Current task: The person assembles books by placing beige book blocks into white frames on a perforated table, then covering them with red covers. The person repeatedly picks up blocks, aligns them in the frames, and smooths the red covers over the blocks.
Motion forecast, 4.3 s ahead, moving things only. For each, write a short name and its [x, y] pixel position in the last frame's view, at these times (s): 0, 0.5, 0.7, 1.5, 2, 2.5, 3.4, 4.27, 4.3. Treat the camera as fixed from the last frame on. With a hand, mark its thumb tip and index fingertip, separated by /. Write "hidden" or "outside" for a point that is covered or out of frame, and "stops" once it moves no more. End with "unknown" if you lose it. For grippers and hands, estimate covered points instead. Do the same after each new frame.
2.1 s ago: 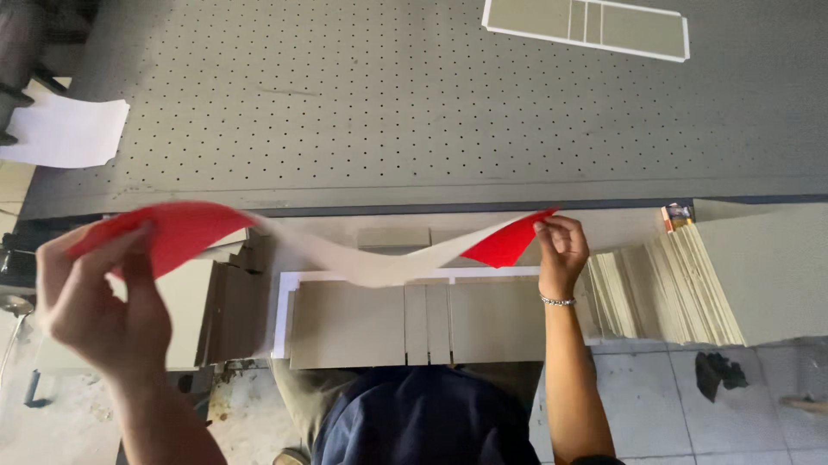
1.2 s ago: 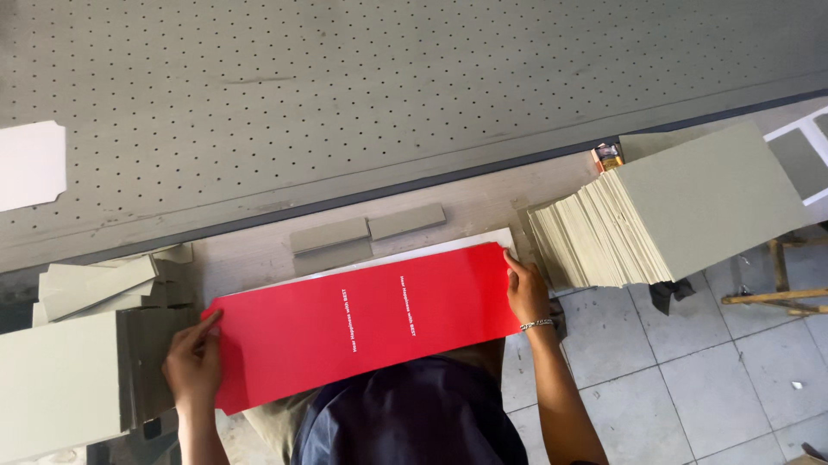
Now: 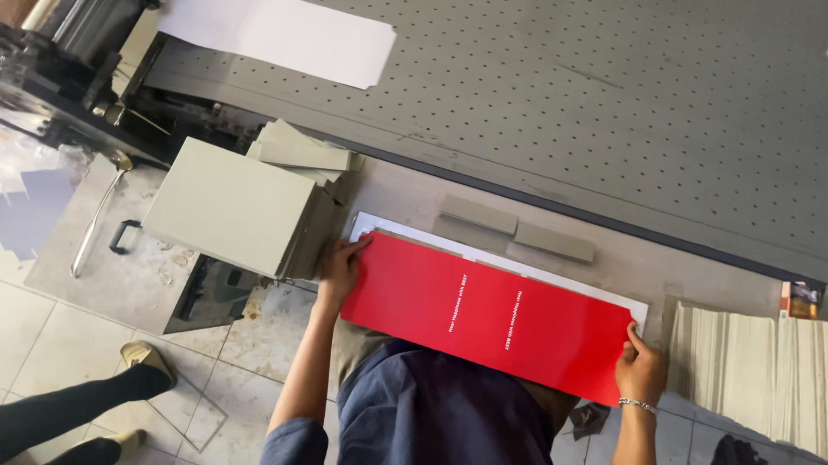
red cover sheet with white back: [486, 314] [483, 309] [483, 308] [491, 305] [491, 304] [492, 307] [497, 309] [539, 195] [538, 181]
left hand: [354, 256]/[370, 237] [358, 247]/[373, 234] [359, 246]/[374, 233] [391, 252]/[374, 220] [507, 312]/[509, 276] [402, 254]/[389, 225] [460, 336]/[484, 335] [388, 136]/[379, 119] [391, 115]/[380, 96]
right hand: [631, 345]/[627, 324] [631, 343]/[630, 324] [631, 343]/[630, 324] [410, 298]/[430, 257] [575, 302]/[615, 283] [479, 285]/[511, 258] [505, 352]/[485, 321] [686, 236]/[709, 232] [690, 218]/[711, 216]

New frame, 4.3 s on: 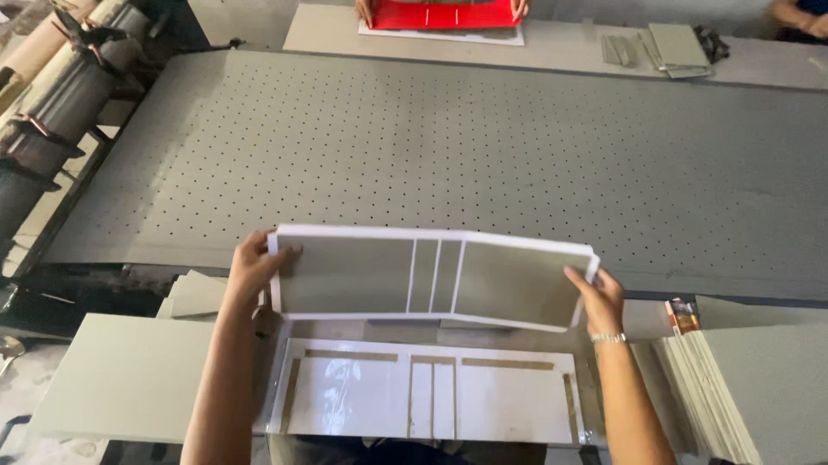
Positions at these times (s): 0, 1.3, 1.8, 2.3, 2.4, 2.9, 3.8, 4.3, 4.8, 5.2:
red cover sheet with white back: [433, 275] [595, 234] stops
large beige cardboard panel: [776, 391] [776, 391] [747, 394] [529, 418] [521, 416] [514, 403] [517, 399] [510, 404] stops
large beige cardboard panel: [124, 376] [124, 376] [124, 376] [124, 376] [124, 376] [124, 376] [256, 396] [344, 407] [348, 398] [346, 397]
right hand: [567, 274]/[583, 268] [582, 426]/[583, 422] [738, 457]/[749, 421] [534, 458]/[502, 442] [515, 460]/[491, 444] [502, 443]/[481, 430] [503, 442]/[485, 430] [500, 444]/[478, 429] [484, 454]/[480, 431] [477, 331]/[474, 302]

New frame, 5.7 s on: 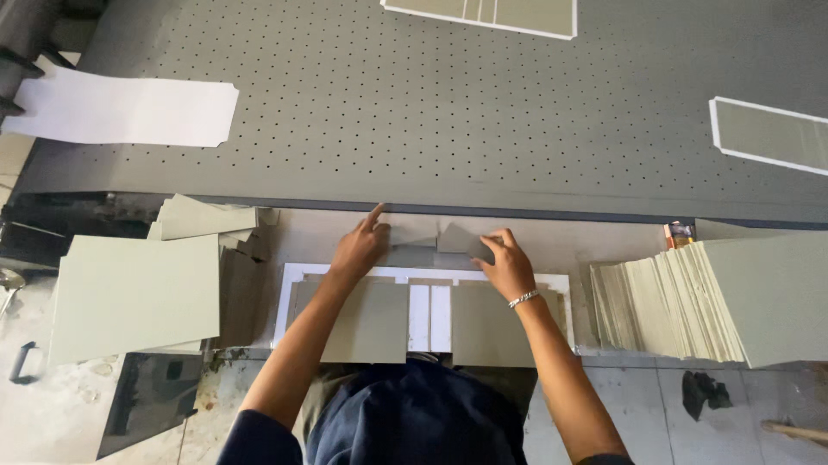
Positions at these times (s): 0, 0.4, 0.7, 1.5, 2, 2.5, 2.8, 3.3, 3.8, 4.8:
red cover sheet with white back: [123, 110] [123, 110] [123, 110] [123, 110] [123, 110] [123, 110] [123, 110] [327, 117] [376, 219] [411, 335]
narrow beige cardboard strip: [409, 236] [417, 315] [418, 320] [416, 323] [416, 323] [416, 323] [416, 323] [416, 323] [416, 323] hidden
narrow beige cardboard strip: [466, 242] [444, 316] [442, 320] [438, 324] [438, 324] [438, 324] [438, 324] [438, 324] [438, 324] hidden
left hand: [383, 255]/[385, 234] [423, 347]/[417, 319] [421, 338]/[420, 318] [423, 325]/[423, 293] [424, 322]/[422, 292] [392, 305]/[376, 275] [386, 301]/[365, 273] [381, 301]/[363, 271] [365, 245]/[365, 229] [264, 302]/[274, 288]
right hand: [476, 265]/[480, 239] [434, 347]/[447, 316] [434, 341]/[443, 316] [430, 325]/[435, 289] [430, 324]/[436, 287] [433, 260]/[438, 243] [423, 191]/[429, 159] [428, 176]/[418, 145] [469, 268]/[464, 269] [555, 315]/[550, 300]

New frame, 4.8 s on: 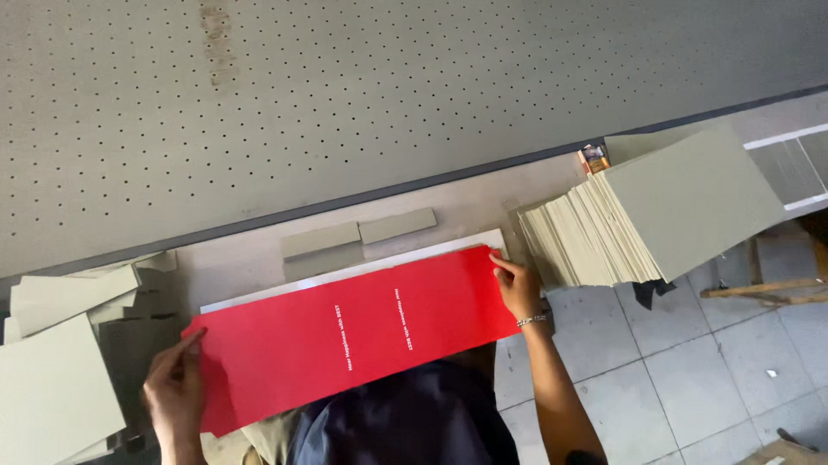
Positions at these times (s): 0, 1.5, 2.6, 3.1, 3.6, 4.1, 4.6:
red cover sheet with white back: [362, 332] [311, 343] [273, 377] [220, 407] [195, 452] outside [210, 442]
left hand: [190, 350]/[197, 332] [230, 345]/[236, 321] [228, 342]/[238, 319] [244, 333]/[225, 321] [299, 319]/[269, 300] [257, 322]/[225, 302] [254, 319]/[228, 299]
right hand: [498, 266]/[491, 253] [505, 263]/[507, 250] [505, 263]/[507, 250] [364, 302]/[368, 268] [449, 268]/[466, 232] [394, 286]/[410, 252] [426, 275]/[437, 239]

